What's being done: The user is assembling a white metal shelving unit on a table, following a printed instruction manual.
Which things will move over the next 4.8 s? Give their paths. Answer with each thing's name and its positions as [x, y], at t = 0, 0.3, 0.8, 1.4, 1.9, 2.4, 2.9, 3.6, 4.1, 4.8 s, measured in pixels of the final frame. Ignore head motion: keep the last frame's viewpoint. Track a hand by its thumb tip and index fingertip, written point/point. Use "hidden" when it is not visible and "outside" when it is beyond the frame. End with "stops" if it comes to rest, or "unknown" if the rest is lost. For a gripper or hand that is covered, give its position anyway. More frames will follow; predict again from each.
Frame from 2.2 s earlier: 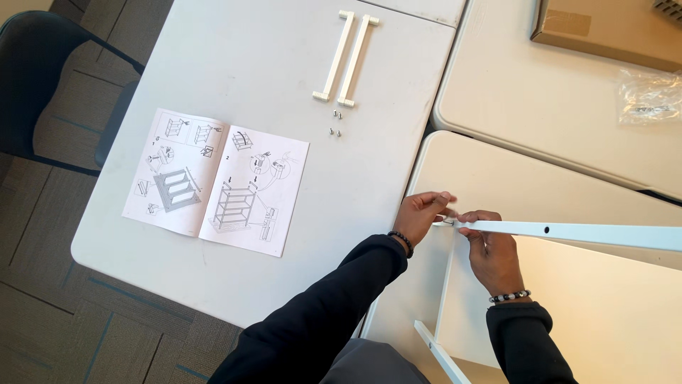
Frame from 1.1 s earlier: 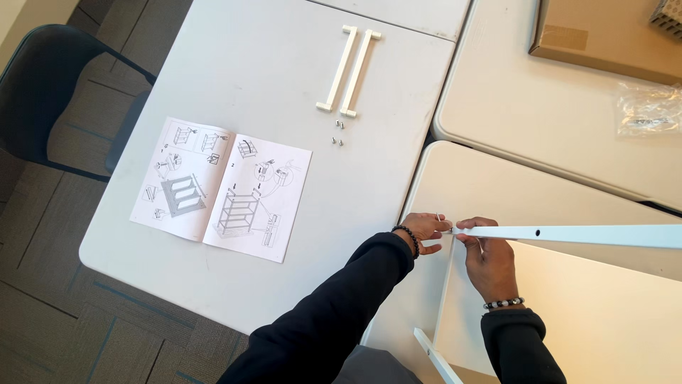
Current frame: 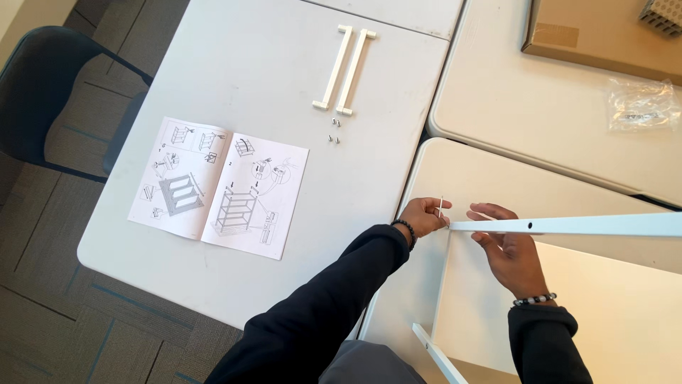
small metal Allen key: [441, 208] [440, 208] [443, 210] [447, 209] [430, 203] [425, 244] [437, 310] [422, 299] [403, 325] [343, 329]
left hand: [446, 222]/[449, 208] [445, 225]/[446, 213] [447, 220]/[449, 214] [447, 217]/[450, 214] [432, 209]/[437, 202] [429, 249]/[429, 240] [446, 296]/[442, 292] [429, 292]/[427, 288] [407, 314]/[400, 309] [341, 324]/[334, 319]
right hand: [475, 233]/[481, 208] [466, 230]/[463, 223] [467, 224]/[466, 221] [469, 224]/[467, 221] [472, 224]/[468, 221] [485, 244]/[502, 230] [474, 327]/[465, 310] [439, 340]/[427, 330] [423, 360]/[411, 352] [348, 321]/[346, 312]

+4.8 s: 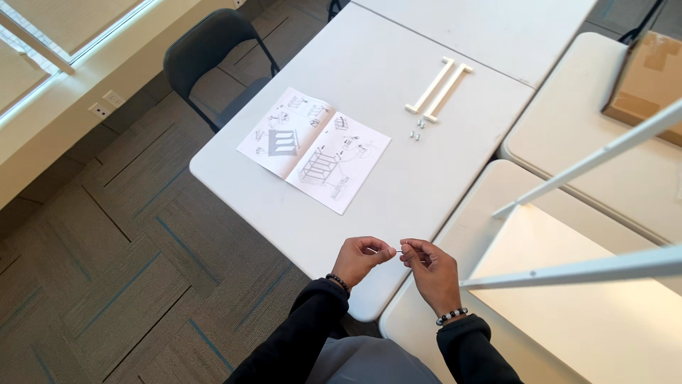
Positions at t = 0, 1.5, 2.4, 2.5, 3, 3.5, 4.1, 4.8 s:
small metal Allen key: [397, 252] [343, 207] [333, 203] stops
left hand: [393, 255]/[387, 253] [338, 198]/[337, 200] outside outside outside outside outside outside
right hand: [405, 245]/[402, 244] [353, 193]/[354, 193] outside outside outside outside outside outside

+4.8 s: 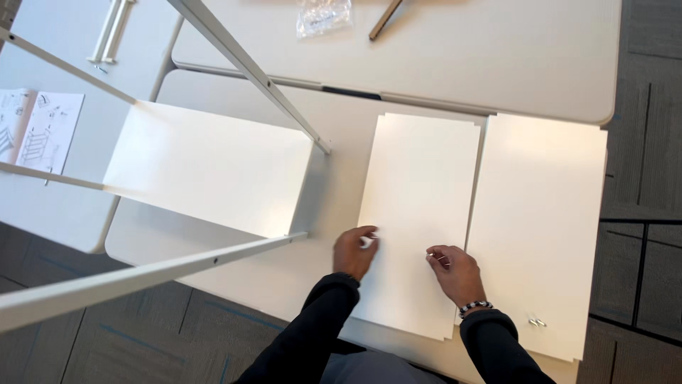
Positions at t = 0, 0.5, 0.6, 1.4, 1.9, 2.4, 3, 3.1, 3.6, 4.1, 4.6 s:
small silver screw: [373, 236] [337, 231] [340, 235] stops
small silver screw: [429, 256] [351, 220] [346, 214] stops
white shelf panel with notched corners: [416, 222] [416, 222] [416, 222] [416, 222] [416, 222] [412, 219] [415, 221] [418, 222] [420, 224] [447, 155] [485, 82]
left hand: [376, 241]/[375, 229] [337, 234]/[339, 225] [339, 236]/[342, 226] [365, 292]/[365, 281] [386, 293]/[360, 258] [382, 262]/[351, 248] [386, 262]/[371, 254] [393, 265]/[381, 254] [394, 276]/[391, 259] [437, 255]/[420, 227] [526, 277]/[473, 211]
right hand: [431, 261]/[428, 254] [350, 223]/[351, 217] [348, 217]/[347, 214] [390, 262]/[395, 250] [418, 311]/[448, 298] [417, 304]/[447, 289] [402, 299]/[438, 276] [403, 299]/[438, 277] [407, 307]/[446, 281] [467, 315]/[602, 308] [603, 371]/[649, 263]

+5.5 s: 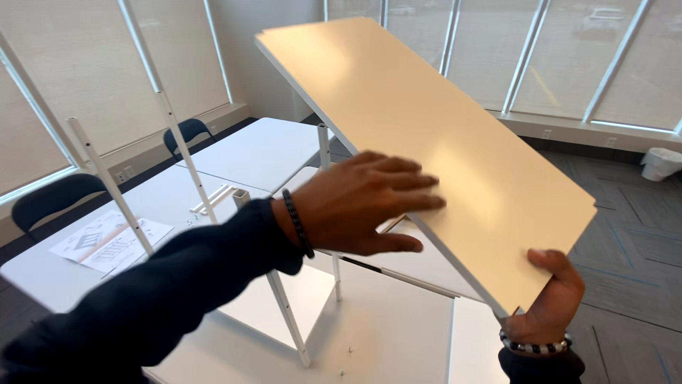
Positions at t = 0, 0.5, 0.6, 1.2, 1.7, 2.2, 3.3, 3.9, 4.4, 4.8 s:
white shelf panel with notched corners: [421, 149] [269, 112] [254, 111] [205, 112] [207, 121] [204, 125] [207, 147] [221, 144] [223, 146] [237, 137]
left hand: [422, 251]/[442, 206] [263, 139]/[284, 124] [232, 125]/[251, 120] [170, 118]/[172, 114] [197, 143]/[204, 133] [200, 154]/[209, 136] [207, 178]/[213, 165] [219, 175]/[224, 161] [223, 177]/[226, 159] [210, 153]/[211, 147]
right hand: [532, 250]/[537, 197] [378, 175]/[369, 140] [353, 166]/[348, 134] [258, 131]/[263, 104] [289, 152]/[293, 118] [271, 145]/[276, 114] [268, 173]/[266, 148] [282, 169]/[273, 143] [282, 165]/[267, 139] [287, 152]/[283, 136]

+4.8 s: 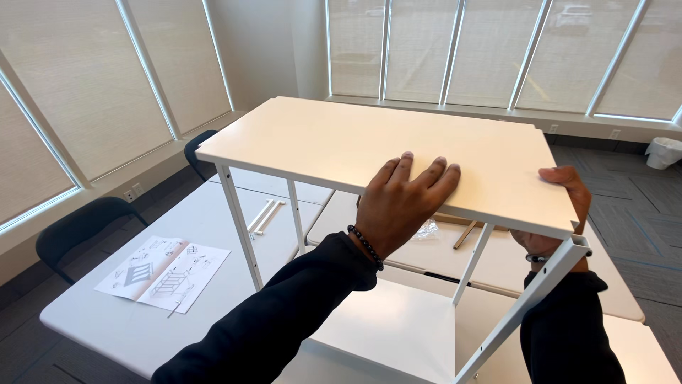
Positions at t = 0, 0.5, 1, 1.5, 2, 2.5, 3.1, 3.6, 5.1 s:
white shelf panel with notched corners: [394, 153] [396, 153] [400, 157] [400, 162] [399, 164] [395, 166] [391, 160] [391, 164] [382, 174]
left hand: [429, 175]/[449, 169] [433, 181]/[450, 172] [431, 183]/[453, 175] [430, 187]/[450, 179] [431, 192]/[453, 182] [431, 205]/[453, 186] [429, 192]/[450, 183] [430, 203]/[457, 188] [336, 186]/[352, 177]
right hand: [541, 170]/[500, 150] [538, 181]/[509, 154] [542, 182]/[512, 154] [542, 185]/[517, 163] [542, 187]/[512, 167] [535, 191]/[507, 170] [539, 190]/[510, 169] [538, 183]/[502, 156] [576, 158]/[527, 181]

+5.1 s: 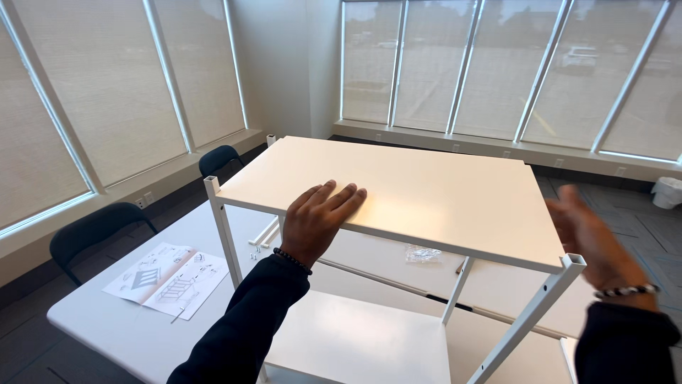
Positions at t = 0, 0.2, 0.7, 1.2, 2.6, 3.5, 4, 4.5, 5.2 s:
white shelf panel with notched corners: [389, 192] [390, 188] [382, 190] [385, 192] [371, 200] [367, 202] [372, 196] [381, 202] [387, 205]
left hand: [346, 201]/[361, 193] [344, 198]/[360, 192] [344, 203]/[359, 194] [350, 200]/[359, 193] [251, 166]/[257, 157] [252, 160]/[261, 144] [276, 164]/[281, 140] [269, 162]/[281, 149] [320, 233]/[353, 211]
right hand: [567, 188]/[523, 207] outside/[656, 203] [395, 255]/[398, 210] [292, 169]/[295, 168] [364, 228]/[370, 234] [380, 242]/[384, 254] [380, 236]/[385, 246] [375, 237]/[382, 249] [371, 237]/[372, 226]

